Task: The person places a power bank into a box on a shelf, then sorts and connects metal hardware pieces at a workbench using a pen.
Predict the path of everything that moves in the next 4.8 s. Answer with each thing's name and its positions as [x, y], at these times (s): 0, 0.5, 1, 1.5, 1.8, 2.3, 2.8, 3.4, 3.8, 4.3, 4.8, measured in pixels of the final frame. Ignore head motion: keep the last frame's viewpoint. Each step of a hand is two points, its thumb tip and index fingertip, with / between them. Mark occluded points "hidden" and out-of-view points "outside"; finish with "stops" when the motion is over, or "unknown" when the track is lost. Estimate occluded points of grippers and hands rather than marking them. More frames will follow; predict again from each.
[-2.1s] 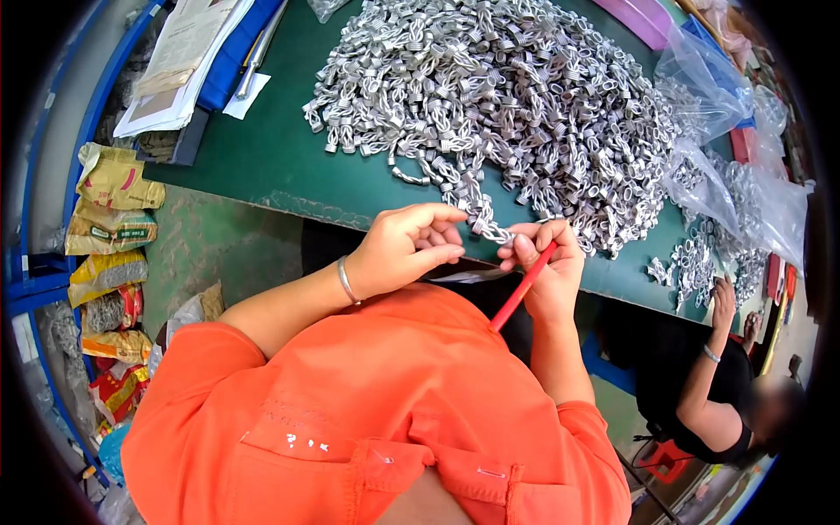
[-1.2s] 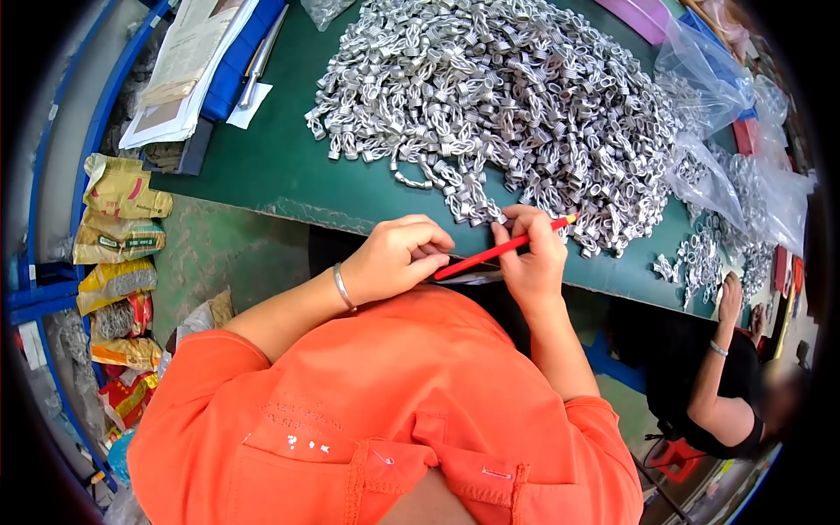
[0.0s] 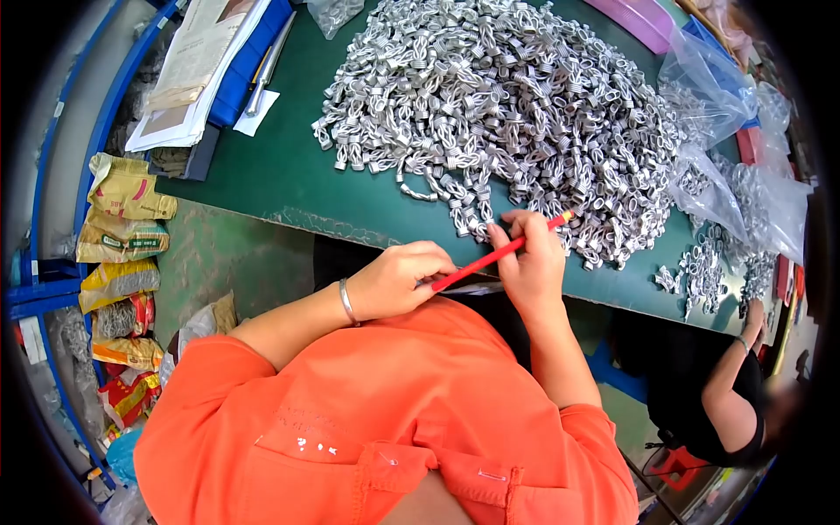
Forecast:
red pen: [504, 251] [506, 245] [511, 283] [519, 301] [511, 254] [513, 291] [498, 269] [505, 300] [509, 296] [482, 256] [502, 289]
silver metal link piece: [479, 231] [474, 230] [473, 249] [466, 271] hidden hidden hidden hidden hidden hidden hidden
silver metal link piece: hidden [490, 215] [493, 220] [493, 220] [492, 220] [484, 254] [445, 281] hidden hidden hidden hidden
silver metal link piece: hidden hidden [473, 226] [473, 226] [473, 226] [473, 226] [473, 226] [480, 256] [463, 275] hidden hidden
silver metal link piece: hidden hidden hidden [458, 221] [458, 221] [458, 221] [458, 221] [458, 221] [458, 221] [462, 220] [464, 261]
left hand: [440, 285]/[450, 275] [444, 261]/[452, 234] [452, 256]/[459, 237] [448, 285]/[454, 267] [440, 284]/[449, 272] [463, 268]/[470, 243] [436, 282]/[441, 276] [459, 262]/[461, 233] [447, 285]/[453, 270] [430, 268]/[436, 258] [450, 267]/[454, 248]
right hand: [495, 230]/[515, 230] [499, 221]/[524, 228] [507, 243]/[526, 244] [502, 269]/[530, 272] [512, 234]/[520, 236] [496, 265]/[526, 267] [483, 253]/[505, 257] [490, 264]/[516, 269] [485, 277]/[515, 282] [473, 239]/[488, 240] [488, 262]/[515, 269]

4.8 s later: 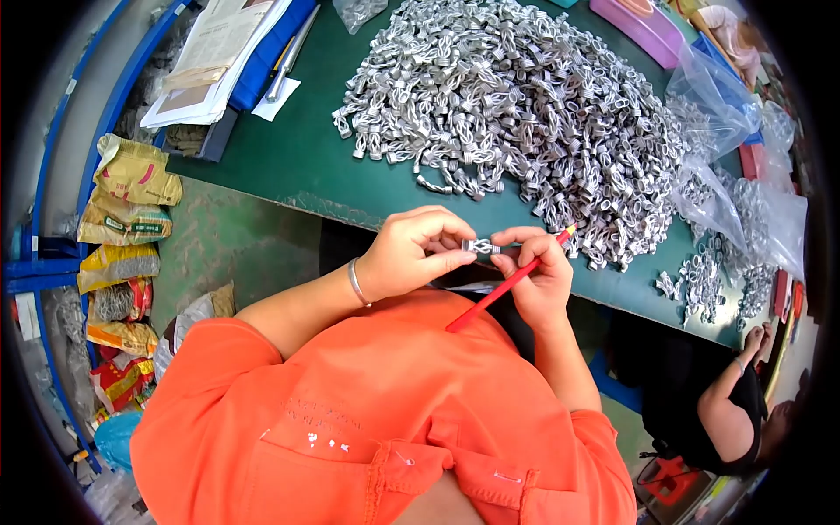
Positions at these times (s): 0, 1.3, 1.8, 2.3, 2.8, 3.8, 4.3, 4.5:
red pen: [512, 280] [503, 290] [502, 287] [504, 282] [488, 247] [504, 280] [516, 256] [461, 225]
silver metal link piece: [470, 188] [465, 248] [463, 255] [448, 276] hidden hidden hidden hidden
silver metal link piece: hidden [445, 181] [445, 181] [445, 181] [460, 198] [470, 245] hidden hidden
left hand: [464, 256]/[469, 237] [441, 285]/[450, 261] [453, 264]/[455, 243] [444, 272]/[447, 266] [430, 240]/[432, 220] [452, 255]/[459, 232] [438, 340]/[442, 331] outside
right hand: [500, 253]/[526, 261] [485, 260]/[513, 265] [488, 261]/[515, 263] [489, 257]/[508, 262] [473, 215]/[493, 215] [485, 257]/[515, 252] [478, 266]/[504, 263] [455, 208]/[468, 205]

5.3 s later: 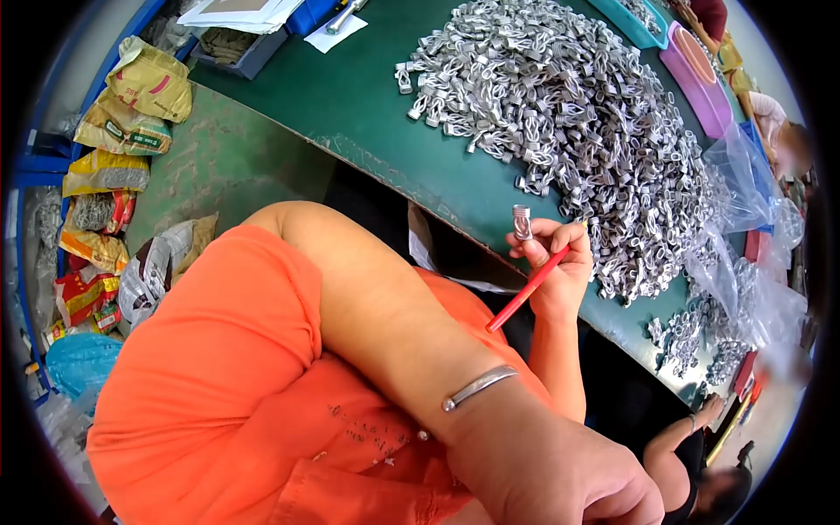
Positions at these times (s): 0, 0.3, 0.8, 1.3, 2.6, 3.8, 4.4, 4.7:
red pen: [530, 286] [554, 301] [586, 323] [575, 325] [570, 319] [543, 190] [538, 271] [546, 283]
silver metal link piece: [522, 222] [535, 237] [489, 273] hidden hidden hidden hidden hidden
silver metal link piece: hidden hidden hidden hidden hidden [543, 174] [523, 227] [520, 243]
right hand: [526, 240]/[552, 245] [544, 256]/[576, 260] [597, 289]/[609, 306] [585, 295]/[593, 312] [583, 279]/[595, 292] [555, 174]/[569, 173] [534, 240]/[561, 243] [527, 264]/[565, 265]

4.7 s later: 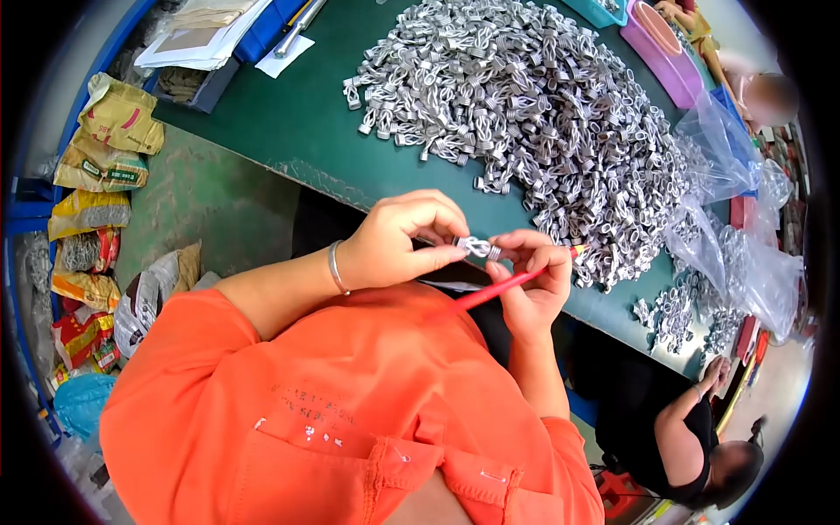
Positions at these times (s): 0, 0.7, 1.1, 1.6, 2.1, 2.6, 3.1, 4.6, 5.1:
red pen: [509, 283] [510, 225] [524, 249] [509, 259] [519, 294] [520, 294] [509, 250] [451, 189] [478, 237]
silver metal link piece: hidden [487, 197] [497, 212] [500, 224] [504, 236] [501, 248] hidden hidden hidden
left hand: [455, 251]/[462, 235] [514, 386]/[537, 368] [503, 472]/[521, 465] [473, 472]/[484, 463] [464, 250]/[492, 209] [479, 254]/[490, 236] [440, 263]/[447, 254] [437, 179]/[450, 117] [457, 228]/[474, 172]
right hand: [488, 267]/[527, 264] [493, 205]/[515, 211] [516, 224]/[529, 230] [509, 238]/[522, 237] [512, 253]/[538, 257] [510, 264]/[541, 268] [505, 232]/[522, 229] [442, 173]/[459, 151] [475, 217]/[488, 204]

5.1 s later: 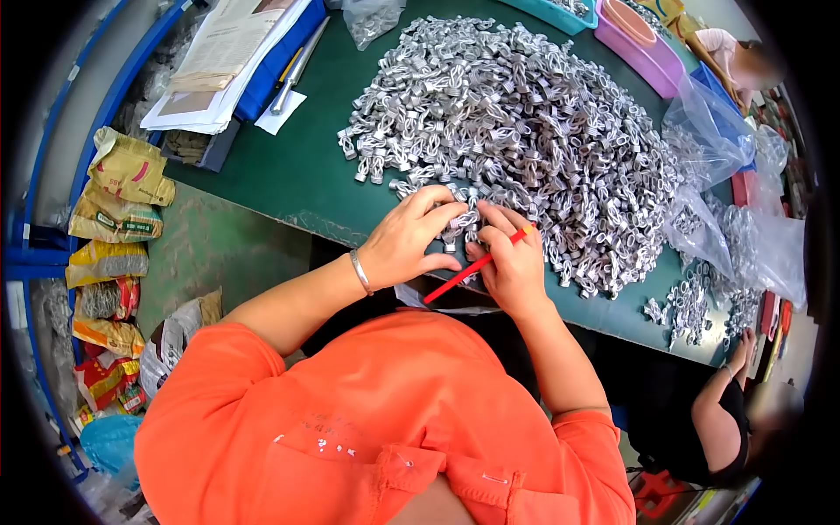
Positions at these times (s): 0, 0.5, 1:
red pen: [476, 265] [504, 295] [510, 315]
silver metal link piece: [454, 236] [477, 272] [485, 281]
left hand: [456, 259]/[465, 206] [453, 259]/[449, 223] [469, 274]/[474, 265]
right hand: [473, 247]/[482, 233] [503, 282]/[501, 278] [502, 290]/[519, 289]

